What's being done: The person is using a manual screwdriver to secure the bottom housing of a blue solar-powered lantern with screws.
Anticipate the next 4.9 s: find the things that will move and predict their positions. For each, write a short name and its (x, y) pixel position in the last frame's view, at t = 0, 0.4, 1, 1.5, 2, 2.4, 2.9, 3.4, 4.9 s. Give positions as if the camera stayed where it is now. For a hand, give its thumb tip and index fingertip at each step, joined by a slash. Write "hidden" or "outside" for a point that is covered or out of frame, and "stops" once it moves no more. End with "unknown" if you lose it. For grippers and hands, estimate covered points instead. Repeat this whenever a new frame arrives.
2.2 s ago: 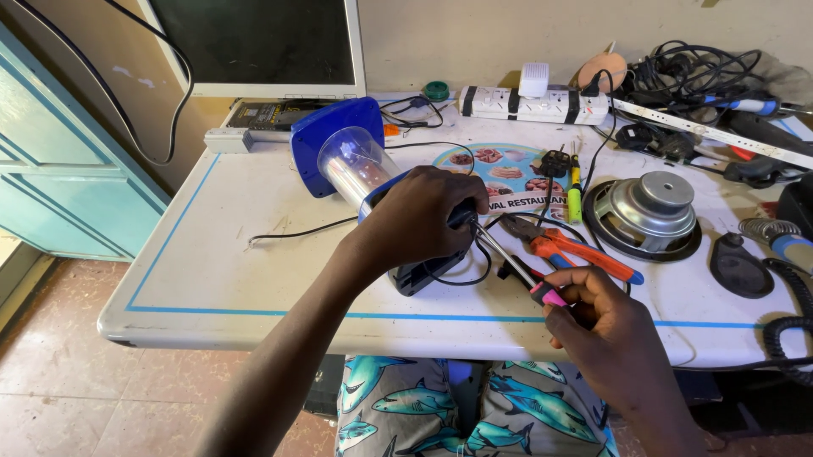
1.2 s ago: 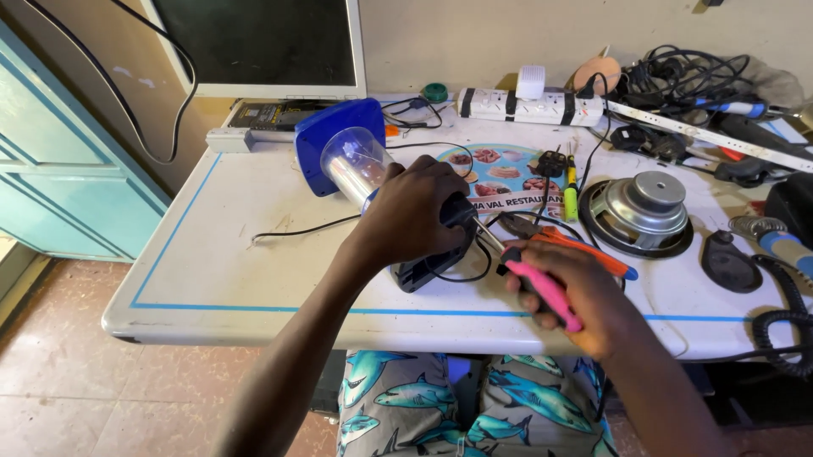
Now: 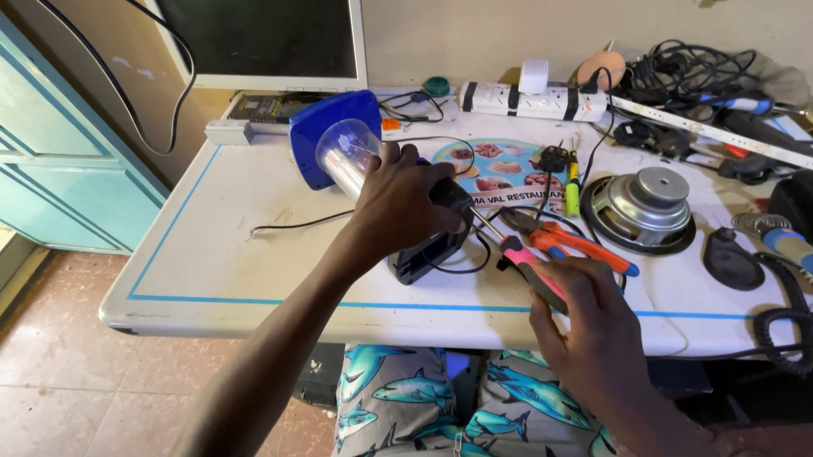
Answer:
pink and black screwdriver: (518, 256) (523, 253) (516, 248) (516, 251) (517, 246) (514, 245) (514, 242) (513, 232) (512, 230)
left hand: (459, 225)/(455, 173) (465, 224)/(451, 176) (455, 219)/(457, 185) (452, 224)/(463, 186) (453, 217)/(457, 185) (458, 212)/(458, 190) (457, 209)/(465, 188) (458, 204)/(467, 187) (456, 202)/(465, 180)
right hand: (538, 299)/(540, 262) (556, 248)/(529, 276) (544, 246)/(542, 287) (517, 281)/(527, 251) (525, 292)/(544, 242) (517, 272)/(517, 257) (526, 283)/(539, 243) (534, 227)/(547, 275) (539, 223)/(525, 251)

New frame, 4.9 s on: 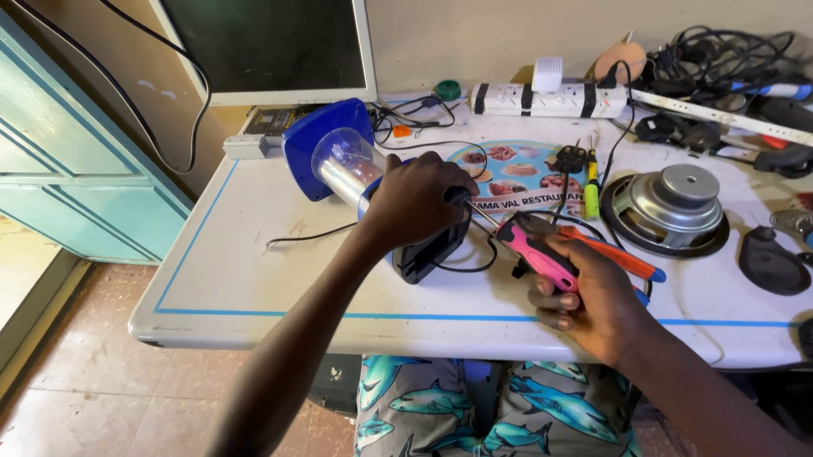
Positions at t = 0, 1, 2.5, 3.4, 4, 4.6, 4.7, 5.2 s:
left hand: (463, 213)/(472, 190) (452, 221)/(465, 182) (450, 215)/(454, 165) (434, 191)/(454, 182) (443, 218)/(455, 178) stops
right hand: (548, 234)/(534, 263) (554, 237)/(529, 253) (555, 248)/(543, 238) (517, 261)/(520, 230) (511, 271)/(522, 231) (523, 250)/(532, 237) (520, 267)/(527, 231) (531, 230)/(533, 260)

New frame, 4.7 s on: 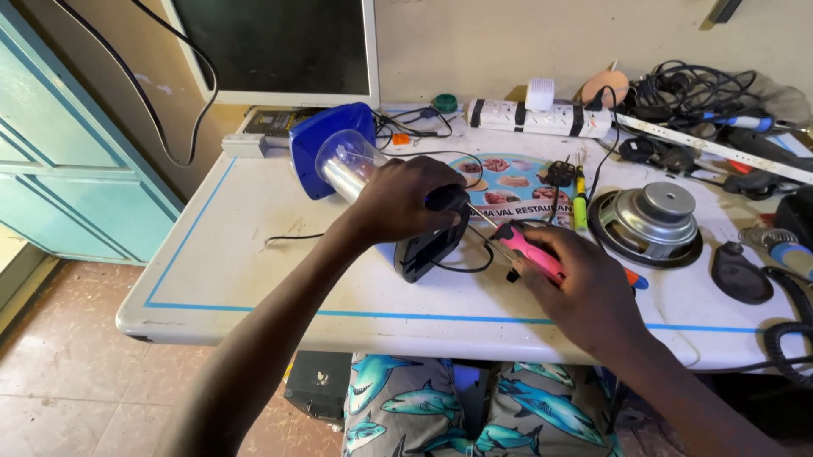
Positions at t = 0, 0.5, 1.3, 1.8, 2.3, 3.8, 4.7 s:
blue solar lantern: (371, 189) (370, 188) (376, 188) (375, 184) (394, 177) (412, 181) (415, 186)
pink and black screwdriver: (514, 241) (517, 244) (486, 333) (481, 331) (506, 325) (530, 313) (520, 303)
left hand: (457, 218)/(464, 181) (456, 220)/(465, 182) (432, 277)/(359, 200) (419, 284)/(365, 203) (444, 254)/(388, 189) (450, 255)/(413, 191) (467, 267)/(415, 197)
right hand: (522, 267)/(528, 234) (533, 233)/(534, 261) (503, 358)/(507, 338) (497, 356)/(500, 338) (526, 351)/(527, 336) (548, 341)/(561, 322) (527, 352)/(540, 307)

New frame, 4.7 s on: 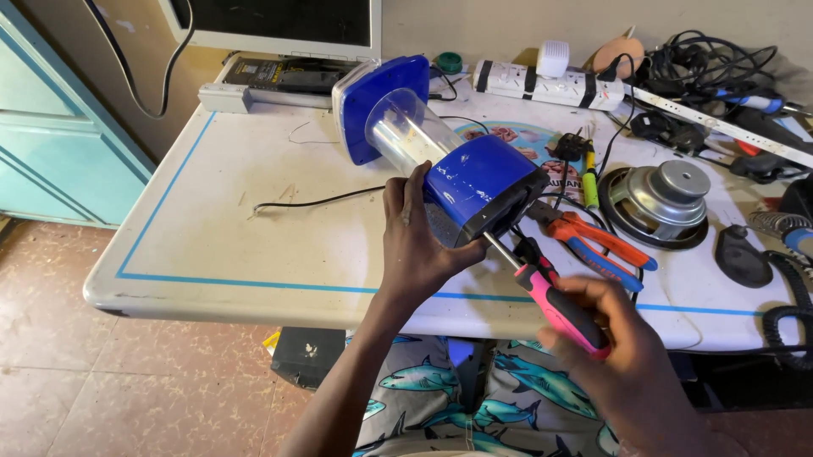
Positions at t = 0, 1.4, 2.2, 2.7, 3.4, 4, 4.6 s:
pink and black screwdriver: (537, 284) (537, 283) (539, 282) (534, 280) (531, 282) (543, 273) (569, 314)
left hand: (483, 245)/(428, 165) (485, 238)/(435, 169) (492, 235)/(434, 165) (488, 237)/(433, 165) (488, 239)/(429, 166) (479, 255)/(426, 186) (491, 227)/(434, 161)
right hand: (546, 337)/(558, 289) (579, 297)/(545, 283) (547, 325)/(559, 280) (560, 295)/(535, 285) (559, 282)/(526, 282) (569, 285)/(546, 286) (594, 349)/(587, 323)

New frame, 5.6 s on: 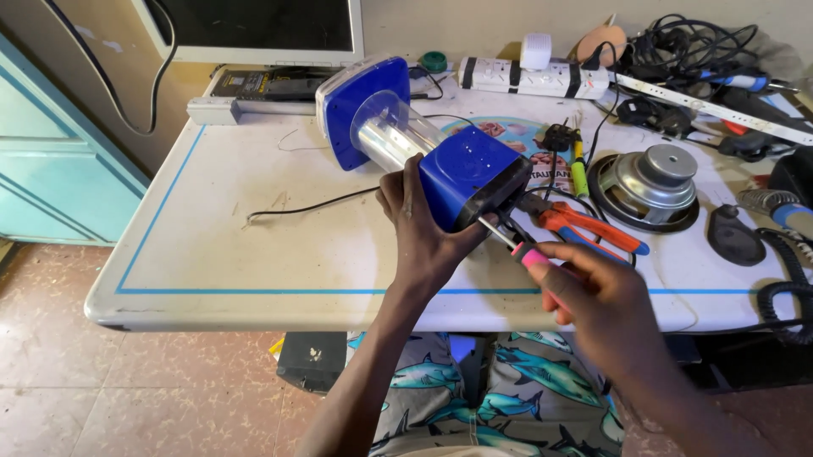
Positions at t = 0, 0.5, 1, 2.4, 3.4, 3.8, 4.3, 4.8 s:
blue solar lantern: (413, 146) (408, 146) (404, 144) (401, 141) (400, 142) (412, 149) (415, 138) (433, 113)
pink and black screwdriver: (531, 258) (528, 259) (531, 261) (529, 249) (542, 259) (640, 238) (585, 184) (585, 185)
left hand: (493, 218)/(429, 160) (492, 218)/(421, 157) (483, 214)/(416, 157) (483, 212)/(416, 155) (484, 216)/(410, 157) (491, 231)/(406, 175) (476, 238)/(404, 176) (462, 247)/(416, 159)
right hand: (534, 265)/(523, 261) (547, 300)/(552, 259) (562, 257)/(538, 280) (557, 250)/(546, 268) (571, 279)/(549, 257) (650, 270)/(652, 245) (582, 201)/(589, 181) (510, 154)/(491, 130)

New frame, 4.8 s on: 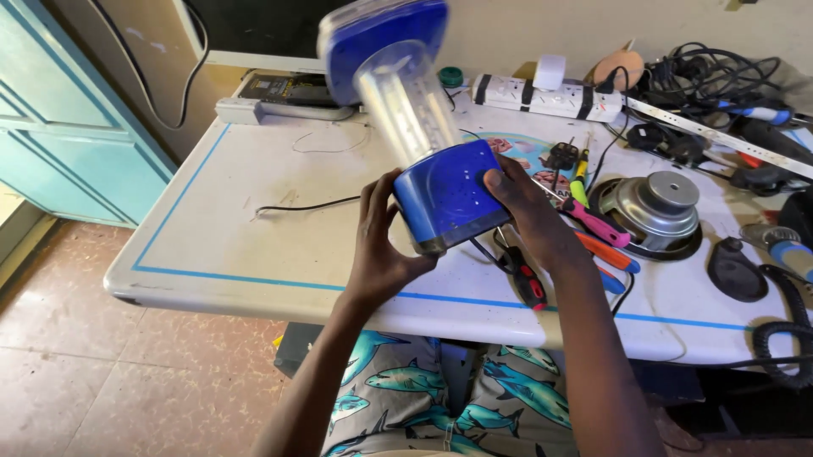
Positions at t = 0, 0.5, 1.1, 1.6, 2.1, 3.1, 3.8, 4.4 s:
blue solar lantern: (419, 127) (450, 112) (438, 133) (435, 140) (440, 141) (433, 143) (425, 141) (428, 137)
left hand: (440, 254)/(400, 168) (399, 216)/(413, 137) (389, 227)/(402, 148) (422, 196)/(392, 108) (453, 108)/(428, 64) (463, 165)/(424, 98) (377, 102)/(341, 20) outside
right hand: (485, 170)/(478, 146) (441, 195)/(474, 136) (428, 217)/(468, 139) (418, 230)/(467, 145) (424, 232)/(463, 151) (427, 234)/(456, 153) (421, 238)/(452, 152) (432, 195)/(468, 131)

